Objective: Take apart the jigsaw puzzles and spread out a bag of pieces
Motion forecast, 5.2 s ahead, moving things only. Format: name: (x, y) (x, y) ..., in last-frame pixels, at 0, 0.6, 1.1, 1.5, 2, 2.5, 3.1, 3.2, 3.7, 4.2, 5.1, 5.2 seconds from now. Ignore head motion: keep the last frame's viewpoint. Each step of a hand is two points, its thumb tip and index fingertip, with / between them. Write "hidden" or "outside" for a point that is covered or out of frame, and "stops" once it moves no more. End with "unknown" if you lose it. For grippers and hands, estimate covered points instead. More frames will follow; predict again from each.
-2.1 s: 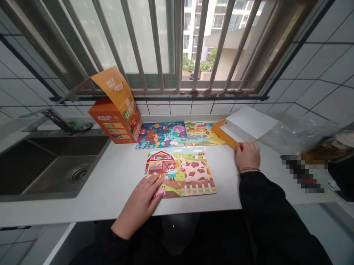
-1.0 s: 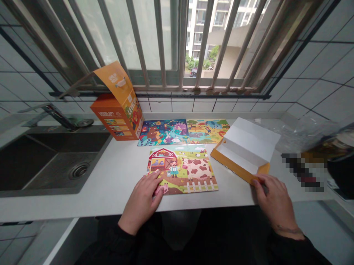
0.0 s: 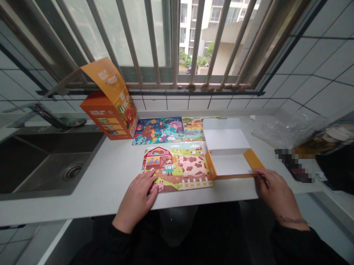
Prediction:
farm jigsaw puzzle: (177, 167) (177, 167) (177, 167) (175, 166) (175, 167) (176, 166) (174, 167) (174, 167) (175, 175) (172, 177) (172, 166) (172, 166)
left hand: (157, 188)/(159, 179) (155, 185)/(154, 175) (154, 184)/(152, 178) (154, 184)/(151, 178) (154, 184)/(152, 178) (153, 184)/(152, 178) (153, 184)/(152, 178) (153, 186)/(152, 180) (150, 211)/(151, 191) (141, 206)/(146, 197) (143, 188)/(148, 182) (144, 188)/(148, 182)
right hand: (259, 177)/(254, 172) (234, 178)/(233, 172) (209, 177)/(211, 173) (205, 174)/(209, 170) (205, 174)/(209, 167) (204, 176)/(206, 167) (204, 175)/(203, 172) (204, 175)/(202, 174) (206, 179)/(202, 176) (214, 190)/(202, 175) (203, 182)/(199, 174) (202, 181)/(199, 174)

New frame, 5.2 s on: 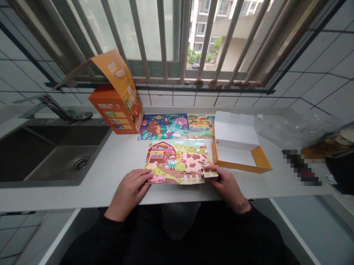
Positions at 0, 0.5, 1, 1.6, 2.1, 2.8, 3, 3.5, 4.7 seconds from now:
cow rear puzzle piece: hidden hidden hidden (197, 172) (199, 173) (200, 171) (209, 166) (238, 153) (235, 159)
white fence corner puzzle piece: (210, 174) (209, 175) hidden hidden hidden hidden (201, 180) (201, 180) (200, 177)
left hand: (149, 182)/(154, 176) (149, 182)/(154, 176) (165, 185)/(167, 177) (194, 170)/(190, 167) (193, 170)/(190, 166) (198, 176)/(198, 171) (197, 174)/(196, 166) (198, 175)/(196, 175) (192, 175)/(197, 175)
right hand: (208, 177)/(205, 170) (209, 173)/(206, 173) (208, 174)/(205, 173) (202, 180)/(198, 182) (206, 176)/(206, 169) (204, 176)/(202, 172) (213, 170)/(213, 163) (226, 166)/(241, 155) (208, 174)/(204, 171)

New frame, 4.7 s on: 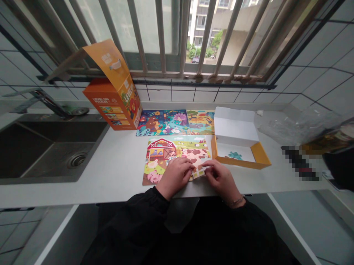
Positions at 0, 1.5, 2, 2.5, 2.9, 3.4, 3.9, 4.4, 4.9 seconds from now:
pink and green puzzle piece: hidden (198, 163) (198, 162) (198, 160) (197, 162) (196, 161) (196, 162) (199, 160) (217, 156)
left hand: (191, 171)/(196, 171) (190, 169)/(196, 162) (191, 170)/(197, 160) (187, 167)/(195, 161) (187, 167)/(194, 161) (187, 168)/(193, 160) (187, 168)/(194, 162) (190, 168)/(193, 164) (189, 163)/(191, 163)
right hand: (207, 170)/(203, 167) (205, 167)/(205, 158) (205, 165)/(201, 164) (208, 164)/(204, 162) (204, 167)/(200, 162) (203, 170)/(197, 163) (203, 171)/(197, 163) (205, 171)/(198, 160) (211, 166)/(225, 147)

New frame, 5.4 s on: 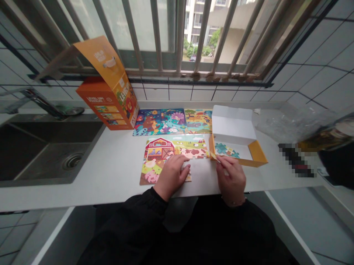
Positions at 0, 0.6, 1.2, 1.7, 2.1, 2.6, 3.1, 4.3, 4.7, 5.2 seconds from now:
farm jigsaw puzzle: (174, 156) (174, 156) (174, 156) (174, 156) (173, 156) (158, 162) (150, 163) stops
brown path and fence puzzle piece: (188, 177) (184, 176) (183, 175) (232, 154) hidden hidden hidden hidden hidden hidden
green hillside edge puzzle piece: hidden hidden hidden (203, 146) (203, 146) (195, 151) (193, 151) (227, 143) hidden hidden
left hand: (189, 166)/(191, 162) (173, 175)/(178, 169) (173, 174)/(178, 170) (175, 174)/(178, 170) (177, 177)/(179, 170) (166, 179)/(166, 170) (180, 158)/(180, 147) stops
right hand: (220, 164)/(217, 157) (185, 182)/(187, 169) (183, 179)/(188, 173) (229, 155)/(231, 154) (228, 153)/(229, 150) (198, 155)/(197, 149) (194, 151)/(195, 146) (225, 145)/(223, 140) (197, 147)/(195, 142) (188, 142)/(191, 137)

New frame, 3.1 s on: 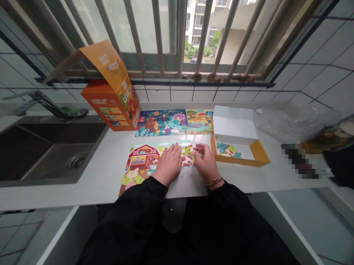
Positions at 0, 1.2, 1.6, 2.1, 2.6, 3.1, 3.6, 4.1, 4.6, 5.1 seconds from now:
green hillside edge puzzle piece: (195, 152) (229, 143) hidden hidden hidden hidden hidden hidden hidden hidden
pale blue sky puzzle piece: hidden (187, 145) (187, 145) (187, 141) (196, 141) (220, 149) hidden hidden hidden hidden
left hand: (182, 158)/(182, 148) (183, 158)/(182, 148) (183, 158)/(182, 148) (183, 158)/(182, 148) (183, 158)/(183, 148) (183, 158)/(183, 148) (182, 158)/(183, 149) (182, 157)/(182, 148) (187, 162)/(185, 154) (186, 165)/(184, 157)
right hand: (196, 152)/(196, 147) (227, 145)/(225, 141) (199, 147)/(196, 142) (190, 143)/(193, 137) (198, 140)/(194, 138) (216, 144)/(214, 140) (192, 155)/(192, 151) (191, 154)/(192, 149) (194, 152)/(195, 149) (189, 156)/(192, 149)

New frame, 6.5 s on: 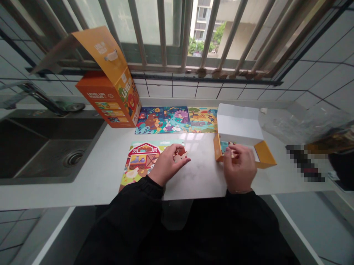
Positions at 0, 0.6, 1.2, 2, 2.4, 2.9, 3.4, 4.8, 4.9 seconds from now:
farm jigsaw puzzle: (150, 164) (150, 164) (150, 164) (150, 164) (150, 164) (150, 164) (152, 168) (182, 174) (182, 173)
pink and brown cow puzzle piece: (180, 155) (232, 143) hidden hidden hidden hidden hidden hidden hidden
green field and sky puzzle piece: hidden (178, 148) (178, 148) (177, 145) (181, 143) (231, 142) hidden hidden hidden
left hand: (189, 160)/(184, 150) (175, 151)/(175, 145) (170, 152)/(174, 145) (173, 152)/(175, 146) (173, 151)/(176, 145) (170, 151)/(176, 148) (139, 157)/(135, 159) (165, 198)/(169, 195) (165, 197)/(169, 195)
right hand: (226, 149)/(228, 147) (238, 144)/(239, 141) (188, 150)/(190, 142) (178, 146)/(183, 139) (184, 141)/(183, 140) (237, 141)/(239, 136) (222, 154)/(221, 148) (190, 198)/(187, 192) (190, 196)/(188, 192)

